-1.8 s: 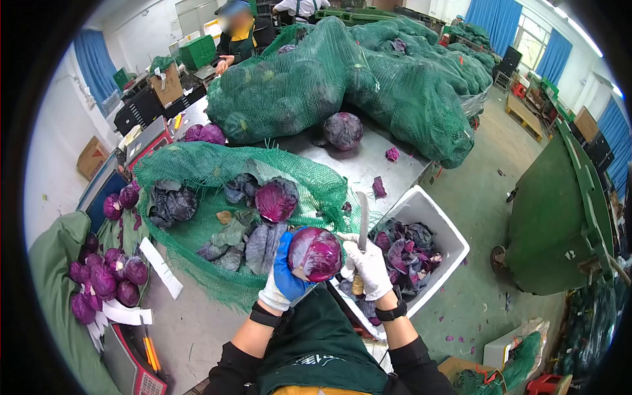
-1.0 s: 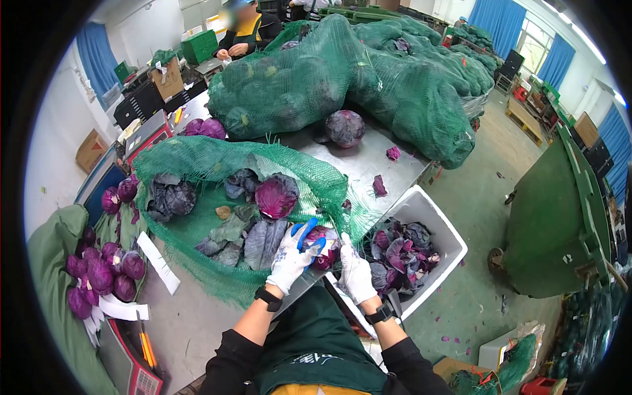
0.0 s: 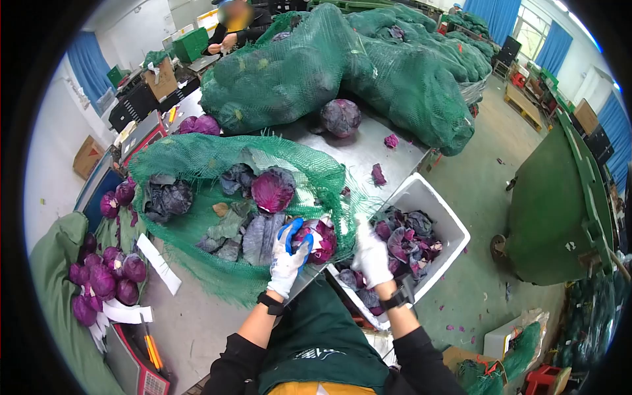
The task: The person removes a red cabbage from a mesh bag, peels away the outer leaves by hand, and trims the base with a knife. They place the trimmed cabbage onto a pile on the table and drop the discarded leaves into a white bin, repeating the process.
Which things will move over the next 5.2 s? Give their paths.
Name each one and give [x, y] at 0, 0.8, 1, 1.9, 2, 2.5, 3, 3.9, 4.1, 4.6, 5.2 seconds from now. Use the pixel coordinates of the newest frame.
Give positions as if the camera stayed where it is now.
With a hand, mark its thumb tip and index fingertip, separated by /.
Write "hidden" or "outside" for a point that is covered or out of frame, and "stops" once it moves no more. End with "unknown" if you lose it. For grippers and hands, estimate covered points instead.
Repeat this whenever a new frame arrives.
trimmed red cabbage: [313, 242] [316, 242] [318, 242] [319, 245] [311, 248] [303, 243] [242, 223] [110, 203] stops
red cabbage with dark outer leaves: [174, 197] [174, 197] [174, 197] [174, 197] [174, 197] [174, 197] [174, 197] [175, 199] [174, 198] [179, 206] [259, 239]
knife with curved blade: [359, 225] [338, 229] [341, 228] [358, 216] [363, 218] [337, 230] hidden hidden hidden [389, 229] [339, 235]
left hand: [310, 240]/[298, 222] [319, 241]/[305, 222] [319, 241]/[305, 221] [310, 250]/[315, 224] [301, 255]/[304, 229] [313, 259]/[297, 225] [177, 241]/[204, 219] [170, 193]/[157, 192] [181, 188]/[164, 185] [189, 205]/[165, 201] [260, 258]/[249, 214]
right hand: [352, 238]/[358, 219] [340, 240]/[335, 238] [340, 245]/[341, 237] [361, 220]/[356, 236] [365, 224]/[361, 242] [327, 242]/[337, 234] [407, 235]/[411, 238] [383, 232]/[382, 231] [384, 237]/[383, 238] [375, 245]/[377, 244] [345, 257]/[341, 240]

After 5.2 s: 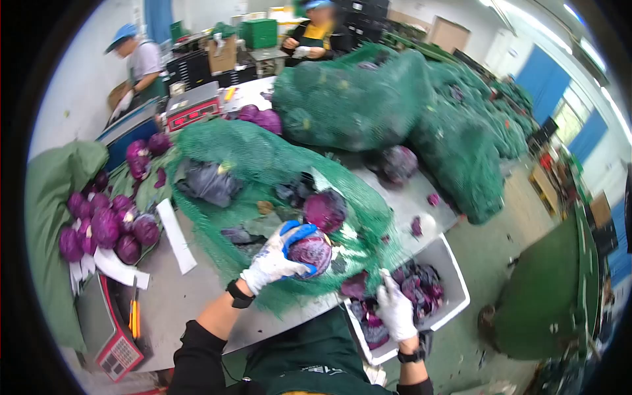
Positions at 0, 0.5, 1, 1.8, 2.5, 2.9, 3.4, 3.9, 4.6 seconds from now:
red cabbage with dark outer leaves: [307, 254] [339, 268] [341, 267] [349, 256] [349, 264] [348, 264] [345, 272] [343, 271] [339, 269]
knife with curved blade: [381, 272] [359, 278] [359, 267] [390, 248] [369, 280] [375, 292] [367, 246] [362, 254] [368, 273]
left hand: [309, 273]/[310, 229] [350, 283]/[351, 242] [353, 279]/[352, 246] [354, 271]/[344, 232] [354, 256]/[355, 238] [350, 253]/[352, 236] [350, 274]/[347, 253] [350, 277]/[352, 252] [342, 258]/[329, 248]
right hand: [380, 292]/[382, 277] [357, 292]/[360, 291] [357, 278]/[356, 278] [379, 261]/[373, 254] [369, 303]/[369, 291] [371, 311]/[374, 295] [363, 261]/[365, 260] [357, 265]/[364, 250] [370, 302]/[368, 290]

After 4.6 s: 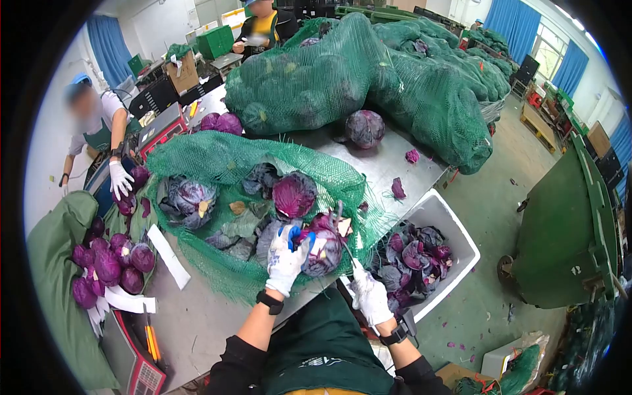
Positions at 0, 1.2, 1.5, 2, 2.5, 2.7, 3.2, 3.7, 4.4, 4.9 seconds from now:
red cabbage with dark outer leaves: [317, 251] [319, 255] [310, 255] [329, 244] [313, 247] [325, 247] [325, 249] [329, 258] [321, 251] [328, 246]
knife with curved blade: [348, 250] [354, 233] [378, 215] [352, 235] [420, 250] [405, 234] [330, 228] [364, 213] [341, 229] [357, 259]
left hand: [312, 239]/[299, 232] [313, 247]/[313, 231] [297, 248]/[296, 236] [320, 249]/[312, 230] [309, 233]/[310, 221] [334, 250]/[326, 229] [340, 251]/[324, 229] [333, 268]/[327, 242] [319, 245]/[305, 229] [324, 238]/[318, 221]
right hand: [355, 279]/[353, 267] [338, 247]/[344, 241] [358, 228]/[370, 226] [337, 253]/[343, 255] [404, 258]/[404, 259] [394, 261]/[402, 245] [345, 256]/[356, 239] [369, 222]/[368, 233] [347, 248]/[341, 251] [355, 282]/[359, 265]

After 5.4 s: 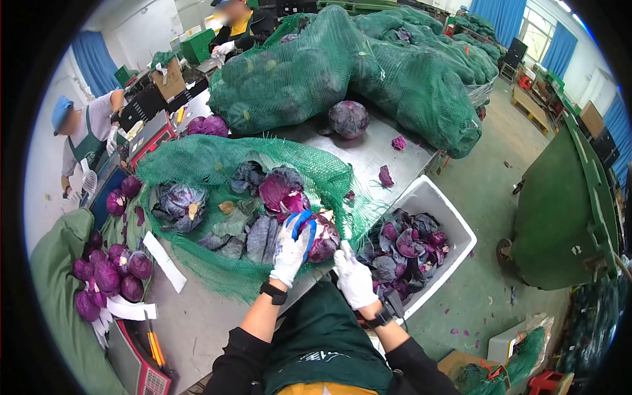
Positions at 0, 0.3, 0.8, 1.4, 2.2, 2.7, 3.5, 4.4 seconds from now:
red cabbage with dark outer leaves: [316, 238] [317, 240] [319, 243] [320, 244] [317, 247] [313, 247] [328, 233] [328, 231]
knife with curved blade: [342, 235] [341, 221] [364, 221] [339, 222] [339, 227] [375, 217] [352, 200] [360, 245]
left hand: [310, 225]/[306, 215] [310, 231]/[304, 218] [318, 242]/[309, 220] [329, 251]/[314, 223] [317, 254]/[309, 227] [301, 250]/[297, 227] [322, 226]/[321, 210] [322, 219]/[323, 205]
right hand: [340, 266]/[340, 249] [340, 243]/[342, 229] [363, 240]/[362, 222] [341, 238]/[339, 232] [329, 235]/[337, 233] [362, 226]/[367, 224] [347, 233]/[351, 218] [369, 262]/[364, 254]

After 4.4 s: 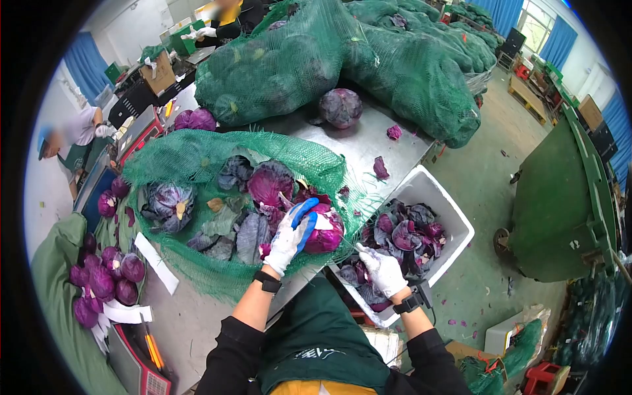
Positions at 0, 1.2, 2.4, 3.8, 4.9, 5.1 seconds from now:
red cabbage with dark outer leaves: [319, 229] [321, 236] [332, 221] [322, 228] [322, 233] [323, 234]
knife with curved blade: [354, 242] [367, 207] [358, 216] [349, 215] [375, 212] [354, 216]
left hand: [313, 217]/[313, 201] [315, 235]/[310, 213] [344, 247]/[333, 209] [337, 223]/[318, 202] [323, 235]/[320, 214] [328, 240]/[323, 214]
right hand: [363, 260]/[358, 251] [364, 230]/[366, 211] [354, 233]/[354, 223] [334, 233]/[339, 229] [355, 233]/[365, 229] [337, 238]/[341, 244]

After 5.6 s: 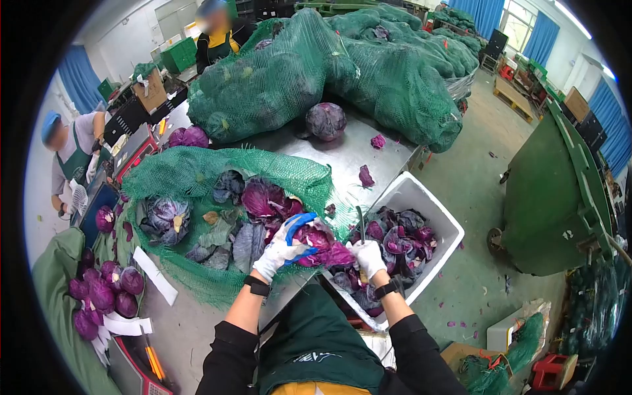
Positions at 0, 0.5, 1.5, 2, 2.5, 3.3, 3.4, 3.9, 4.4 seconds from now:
red cabbage with dark outer leaves: [307, 243] [314, 244] [325, 231] [335, 228] [324, 235] [326, 237] [325, 238] [330, 239] [331, 240]
knife with curved blade: [361, 227] [351, 219] [353, 218] [346, 196] [351, 212] [361, 224] [374, 225] [355, 226] [364, 206]
left hand: [311, 248]/[310, 217] [315, 257]/[310, 222] [328, 244]/[317, 212] [344, 240]/[326, 208] [327, 248]/[311, 215] [330, 246]/[314, 213] [334, 253]/[318, 216] [347, 253]/[328, 212] [345, 260]/[332, 218]
right hand: [353, 246]/[357, 249] [337, 228]/[344, 226] [346, 240]/[355, 217] [351, 211]/[356, 218] [342, 234]/[350, 231] [352, 249]/[353, 249] [362, 245]/[362, 247] [350, 234]/[356, 221] [370, 211]/[369, 226]

